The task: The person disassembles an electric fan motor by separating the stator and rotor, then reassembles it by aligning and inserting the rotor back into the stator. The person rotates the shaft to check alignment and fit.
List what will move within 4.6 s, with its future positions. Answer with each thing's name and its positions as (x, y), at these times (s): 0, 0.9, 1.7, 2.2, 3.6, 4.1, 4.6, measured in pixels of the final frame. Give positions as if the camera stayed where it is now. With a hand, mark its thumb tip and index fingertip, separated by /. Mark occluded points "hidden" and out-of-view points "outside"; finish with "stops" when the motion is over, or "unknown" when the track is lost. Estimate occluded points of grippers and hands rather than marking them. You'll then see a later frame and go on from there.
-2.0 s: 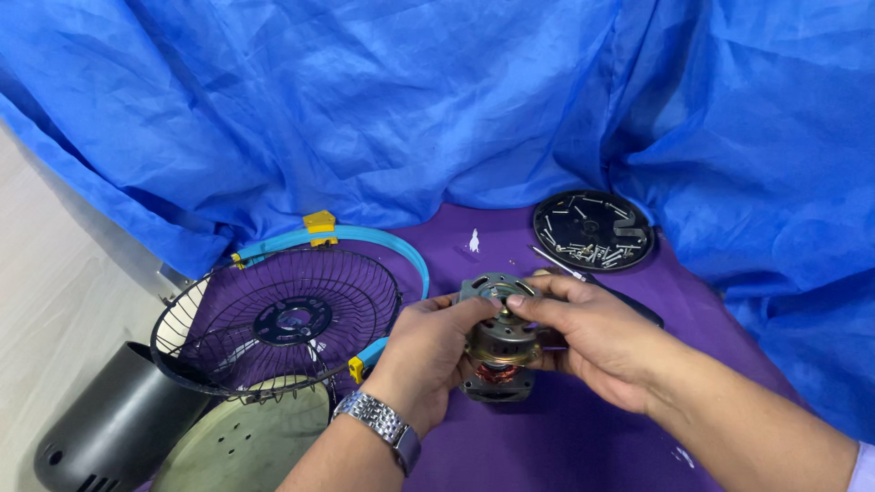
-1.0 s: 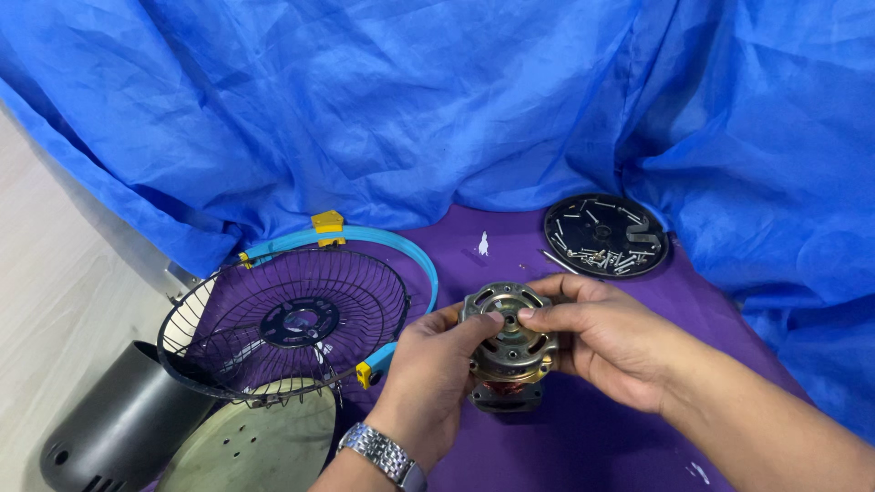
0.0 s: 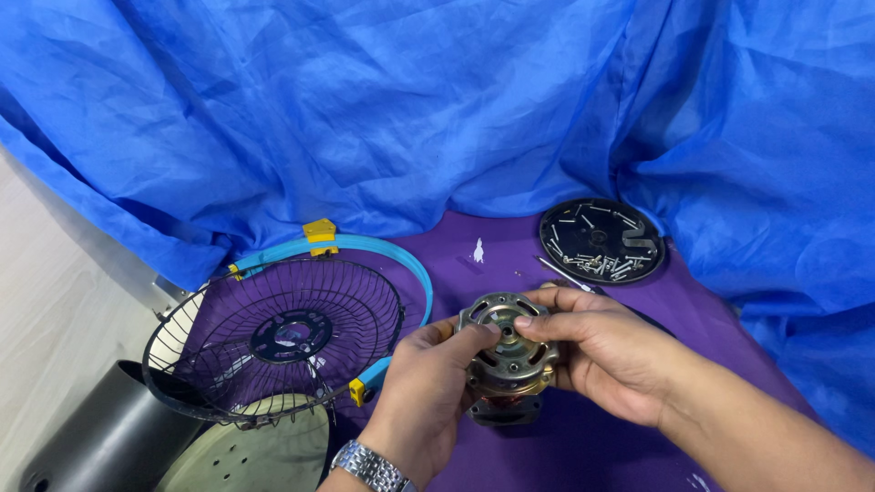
brass-colored motor end cover: (507, 342) (511, 318) (497, 350) (492, 361) (495, 351) (494, 358) (488, 354)
motor body with copper windings and shaft: (505, 405) (505, 405) (505, 405) (505, 405) (505, 405) (505, 405) (485, 406)
left hand: (489, 321)/(491, 326) (489, 305)/(506, 312) (480, 326)/(487, 329) (475, 340)/(471, 351) (463, 329)/(479, 339) (462, 331)/(481, 339) (488, 429)/(461, 338)
right hand: (519, 315)/(512, 308) (548, 296)/(517, 284) (518, 352)/(515, 293) (519, 344)/(511, 323) (529, 321)/(511, 297) (531, 329)/(510, 315) (499, 407)/(468, 297)

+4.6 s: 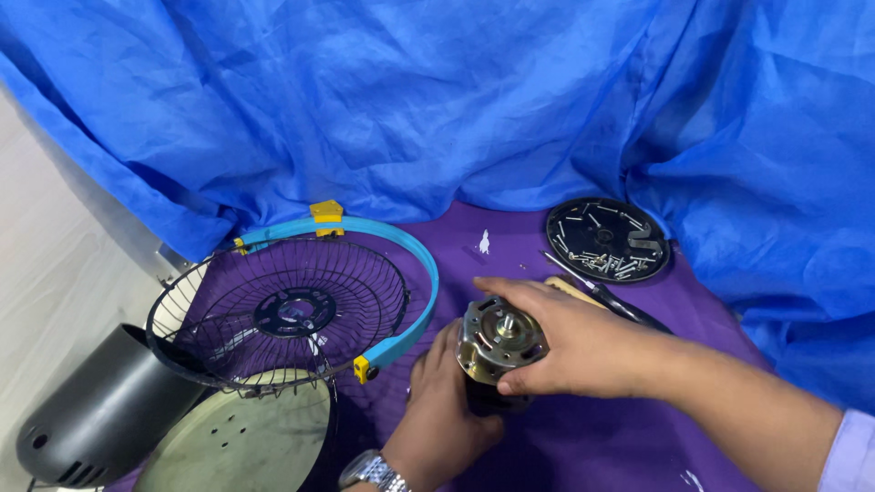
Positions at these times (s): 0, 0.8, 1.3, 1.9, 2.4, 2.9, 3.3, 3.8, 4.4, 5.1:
brass-colored motor end cover: (502, 340) (502, 339) (507, 344) (526, 326) (520, 334) (523, 336) (516, 337) (515, 338) (513, 334) (517, 348)
motor body with copper windings and shaft: (494, 392) (485, 386) (489, 388) (503, 373) (506, 382) (508, 384) (506, 384) (500, 384) (502, 379) (504, 388)
left hand: (493, 415)/(472, 323) (505, 411)/(476, 327) (503, 415)/(473, 325) (544, 405)/(477, 311) (517, 360)/(520, 342) (526, 365)/(531, 350) (523, 368)/(524, 347) (517, 370)/(517, 332) (519, 367)/(518, 343) (526, 363)/(525, 337)
right hand: (511, 394)/(484, 283) (504, 395)/(484, 283) (519, 400)/(482, 293) (535, 368)/(510, 275) (489, 365)/(535, 288) (550, 385)/(507, 288) (519, 385)/(522, 297) (524, 396)/(497, 276) (505, 395)/(513, 279) (539, 390)/(493, 293)

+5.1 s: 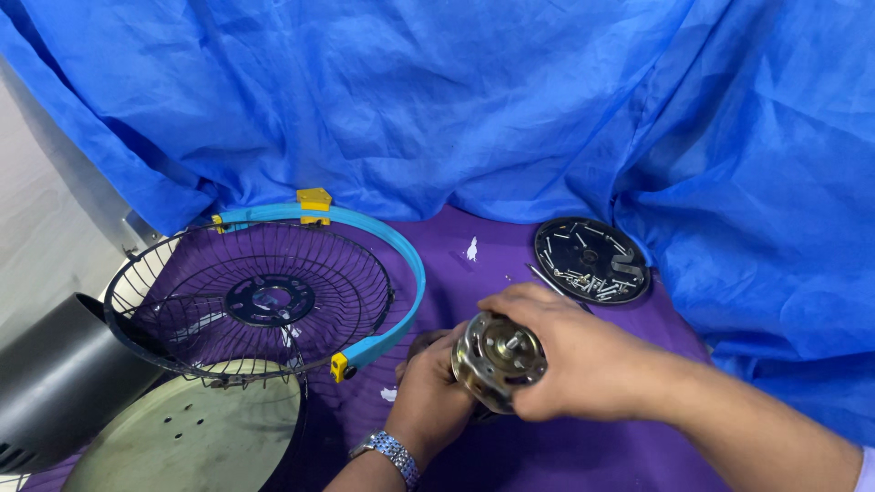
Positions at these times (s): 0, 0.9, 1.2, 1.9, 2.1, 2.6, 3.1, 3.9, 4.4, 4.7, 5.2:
brass-colored motor end cover: (499, 359) (497, 353) (496, 348) (504, 348) (513, 342) (512, 359) (501, 346) (508, 359) (505, 347) (506, 345) (498, 344)
motor body with copper windings and shaft: (483, 399) (479, 396) (484, 397) (483, 400) (482, 390) (474, 386) stops
left hand: (502, 374)/(503, 348) (496, 372)/(495, 333) (497, 373)/(495, 350) (472, 371)/(474, 331) (493, 442)/(477, 337) (508, 405)/(481, 338) stops
right hand: (519, 403)/(479, 302) (472, 350)/(511, 316) (520, 411)/(536, 337) (511, 404)/(484, 295) (495, 384)/(517, 296) (494, 373)/(551, 290) (511, 330)/(557, 334) (525, 377)/(550, 338) (510, 390)/(513, 277) (496, 409)/(479, 289) (487, 401)/(455, 288)

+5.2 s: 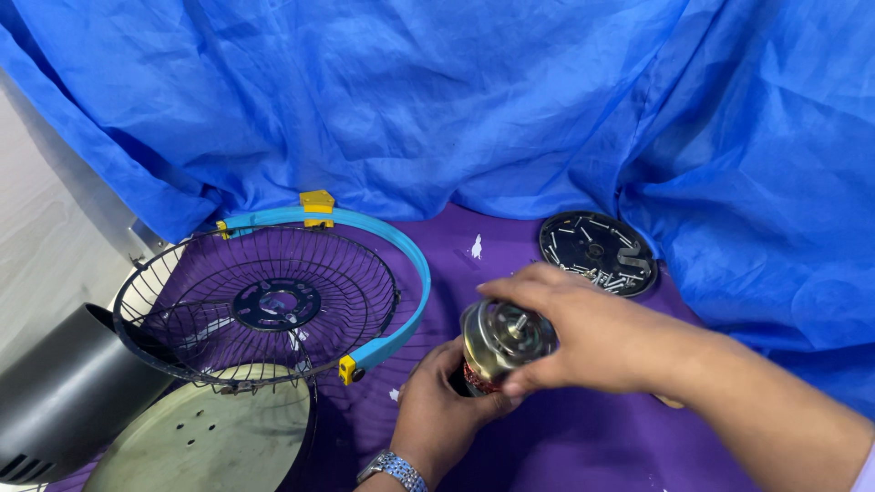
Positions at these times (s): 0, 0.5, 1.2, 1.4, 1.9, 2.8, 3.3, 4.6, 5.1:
brass-colored motor end cover: (507, 342) (513, 341) (507, 350) (495, 351) (494, 358) (497, 357) (494, 357) (496, 360) (499, 363)
motor body with copper windings and shaft: (483, 379) (485, 380) (478, 382) (472, 382) (471, 387) stops
left hand: (519, 399)/(487, 338) (519, 402)/(488, 342) (515, 402)/(490, 353) (514, 399)/(489, 354) (510, 410)/(456, 320) (496, 432)/(467, 346) (496, 430)/(471, 349) stops
right hand: (497, 399)/(463, 286) (537, 392)/(494, 291) (489, 341)/(548, 300) (481, 398)/(476, 276) (489, 420)/(502, 312) (490, 417)/(474, 334) (504, 406)/(475, 298) (521, 400)/(466, 304) (528, 401)/(470, 310)

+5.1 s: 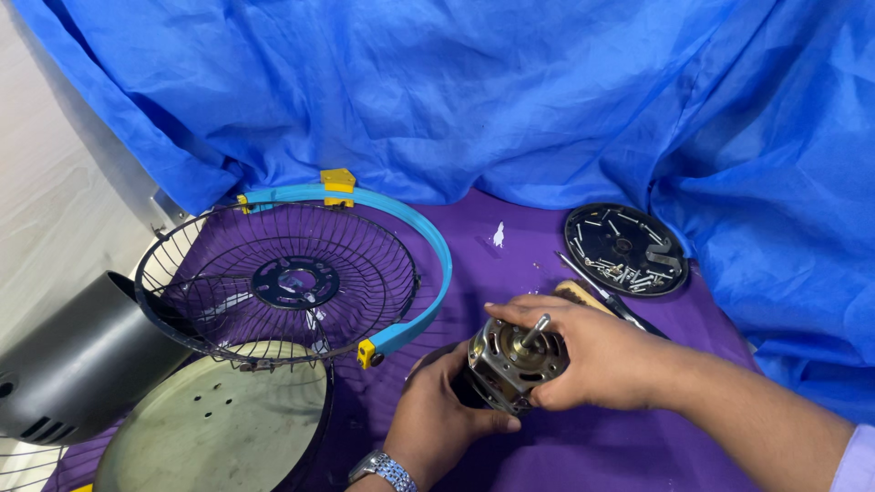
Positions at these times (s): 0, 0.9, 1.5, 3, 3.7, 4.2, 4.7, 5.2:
brass-colored motor end cover: (518, 359) (519, 357) (526, 359) (533, 361) (536, 356) (522, 356) (525, 356) (531, 352)
motor body with copper windings and shaft: (485, 388) (494, 390) (515, 398) (524, 401) (524, 392) (504, 389) stops
left hand: (517, 431)/(493, 346) (517, 420)/(502, 347) (507, 335)/(502, 356) (490, 309)/(479, 355) (477, 318)/(484, 325) (512, 421)/(498, 334) (534, 428)/(503, 342) (543, 430)/(523, 358)
right hand: (546, 401)/(489, 303) (558, 340)/(528, 303) (552, 346)/(536, 353) (532, 317)/(533, 344) (562, 307)/(545, 320) (549, 416)/(616, 398) (545, 394)/(577, 321) (515, 404)/(534, 303)

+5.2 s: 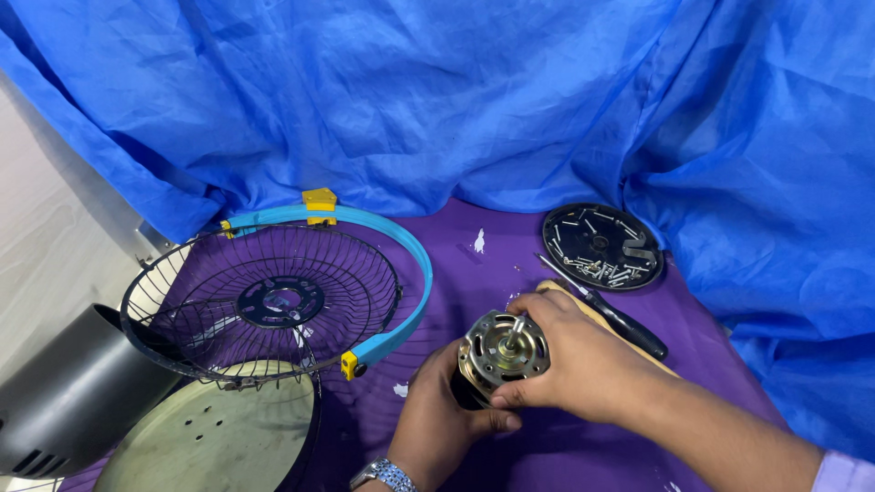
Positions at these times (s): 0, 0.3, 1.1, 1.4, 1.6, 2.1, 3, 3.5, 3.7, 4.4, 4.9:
brass-colored motor end cover: (505, 353) (504, 353) (500, 357) (515, 355) (516, 362) (514, 376) (515, 380) (517, 383) (516, 384) (518, 386) (520, 390)
motor body with copper windings and shaft: (483, 388) (481, 391) (498, 398) (505, 322) (512, 322) (510, 337) (506, 338) (508, 340) (506, 339) (508, 343) (511, 347)
left hand: (521, 427)/(499, 359) (513, 426)/(483, 347) (484, 343)/(492, 359) (517, 383)/(476, 308) (510, 398)/(490, 299) (503, 413)/(484, 314) (480, 375)/(474, 342) (475, 374)/(471, 335) (480, 370)/(471, 335) (482, 365)/(476, 341) (493, 436)/(471, 333)
right hand: (491, 404)/(506, 305) (486, 403)/(510, 306) (539, 340)/(519, 353) (534, 374)/(533, 324) (535, 397)/(542, 328) (533, 406)/(545, 349) (545, 391)/(530, 325) (549, 358)/(536, 338) (549, 360)/(533, 334) (549, 360)/(542, 343) (573, 401)/(536, 336)

